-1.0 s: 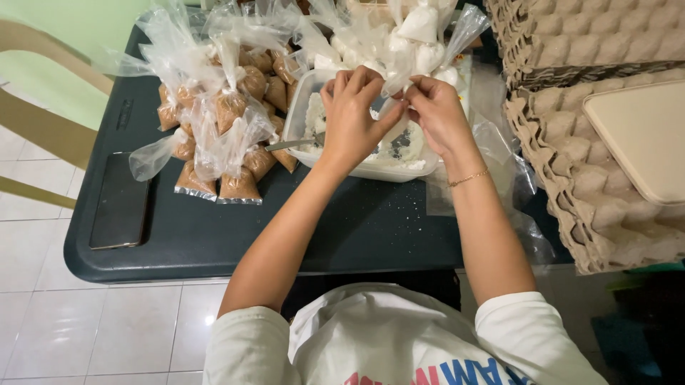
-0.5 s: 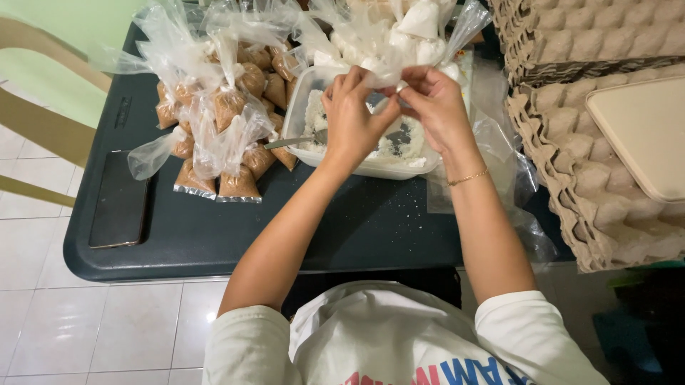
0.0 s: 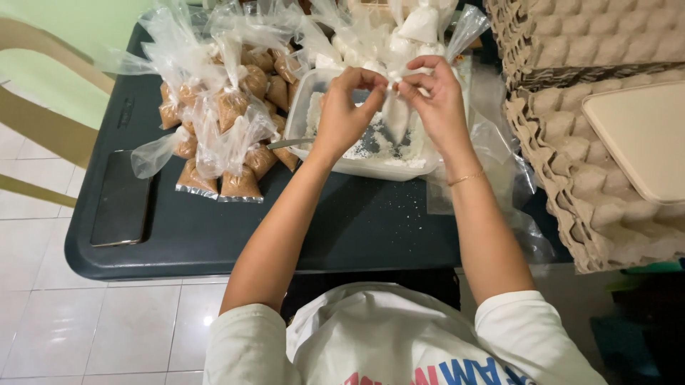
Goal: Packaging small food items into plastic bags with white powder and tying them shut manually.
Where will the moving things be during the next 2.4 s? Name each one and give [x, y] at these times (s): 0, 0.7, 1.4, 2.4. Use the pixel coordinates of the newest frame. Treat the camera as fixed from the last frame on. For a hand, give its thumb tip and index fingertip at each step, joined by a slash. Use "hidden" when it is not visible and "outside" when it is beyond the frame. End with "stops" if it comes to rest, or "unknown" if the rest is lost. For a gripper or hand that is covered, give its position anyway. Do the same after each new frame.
small clear plastic bag of white powder: [396, 114] [399, 115] [360, 135] [393, 88]
left hand: [385, 86]/[385, 86] [404, 96]/[392, 97] [376, 73]/[373, 75] [357, 62]/[361, 67]
right hand: [397, 84]/[408, 68] [399, 83]/[418, 72] [365, 113]/[360, 112] [396, 68]/[399, 67]

